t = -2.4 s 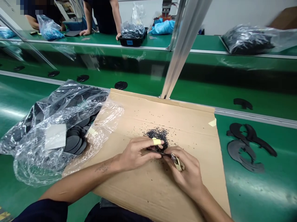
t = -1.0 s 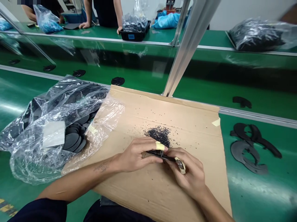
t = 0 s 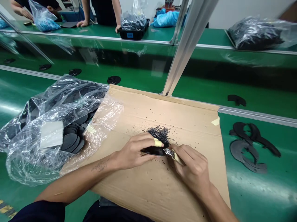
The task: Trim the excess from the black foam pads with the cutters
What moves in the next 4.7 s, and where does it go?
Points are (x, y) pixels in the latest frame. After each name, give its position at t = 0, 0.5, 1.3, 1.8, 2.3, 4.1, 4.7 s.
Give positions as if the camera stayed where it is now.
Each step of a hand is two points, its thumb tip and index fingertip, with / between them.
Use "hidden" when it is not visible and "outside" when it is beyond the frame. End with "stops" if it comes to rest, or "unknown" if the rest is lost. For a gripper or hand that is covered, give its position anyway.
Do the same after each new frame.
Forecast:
yellow-handled cutters: (174, 155) (175, 151) (189, 163) (177, 154) (176, 155) (176, 170) (182, 151)
stack of black oval foam pads: (154, 150) (155, 145) (163, 150) (162, 154) (162, 156) hidden (145, 81)
left hand: (161, 153)/(164, 145) (158, 146)/(161, 139) (152, 145)/(162, 143) (151, 145)/(166, 145) (152, 148)/(167, 147) unknown
right hand: (176, 149)/(169, 147) (176, 147)/(170, 142) (177, 153)/(174, 151) (179, 147)/(170, 140) (178, 148)/(171, 143) (176, 163)/(170, 160) (180, 147)/(177, 141)

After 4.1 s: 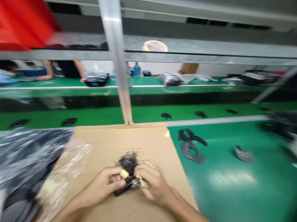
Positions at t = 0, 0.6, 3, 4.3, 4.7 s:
yellow-handled cutters: (139, 183) (140, 164) hidden hidden hidden
stack of black oval foam pads: hidden (107, 114) (69, 116) stops
right hand: (138, 177)/(133, 176) (139, 161)/(135, 156) unknown

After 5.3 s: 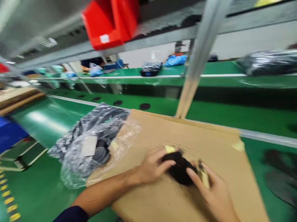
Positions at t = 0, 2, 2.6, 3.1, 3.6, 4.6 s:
yellow-handled cutters: (203, 175) (201, 184) (199, 192) (200, 190) (194, 180) (192, 182)
stack of black oval foam pads: (179, 168) (179, 171) (179, 179) (177, 177) (172, 172) (174, 175)
left hand: (177, 164)/(179, 152) (185, 176)/(184, 164) (183, 180)/(185, 171) (184, 184)/(185, 168) (179, 175)/(182, 169) (179, 178)/(183, 173)
right hand: (188, 169)/(188, 168) (188, 179)/(184, 176) (189, 183)/(184, 179) (187, 179)/(185, 180) (189, 174)/(182, 163) (195, 174)/(185, 169)

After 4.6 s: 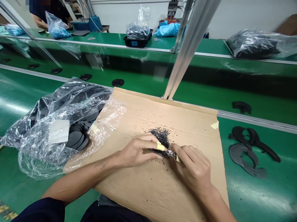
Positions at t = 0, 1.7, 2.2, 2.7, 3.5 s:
yellow-handled cutters: (174, 156) hidden hidden (181, 146) (173, 152)
stack of black oval foam pads: (159, 152) (161, 145) (158, 131) (160, 140) (161, 151)
left hand: (163, 154)/(167, 150) (157, 139)/(162, 138) (159, 129)/(157, 125) (159, 138)/(163, 134) (156, 145)/(165, 144)

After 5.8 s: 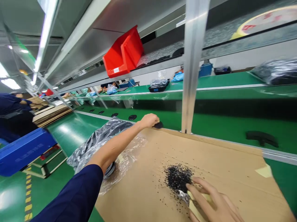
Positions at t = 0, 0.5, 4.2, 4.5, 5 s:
yellow-handled cutters: hidden (191, 206) (208, 199) (203, 201) (205, 198)
stack of black oval foam pads: (158, 125) (158, 123) (143, 124) stops
left hand: (158, 121)/(158, 123) (161, 122)/(160, 120) (177, 178)/(181, 168) (174, 184)/(176, 174) (166, 182)/(169, 181)

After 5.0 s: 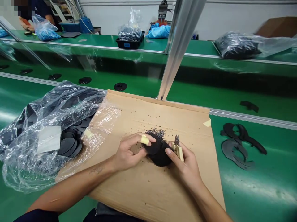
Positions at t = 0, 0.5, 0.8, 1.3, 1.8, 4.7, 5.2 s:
left hand: (148, 146)/(151, 145) (151, 147)/(164, 140) (149, 141)/(149, 136) (154, 146)/(152, 141) (155, 148)/(158, 142) unknown

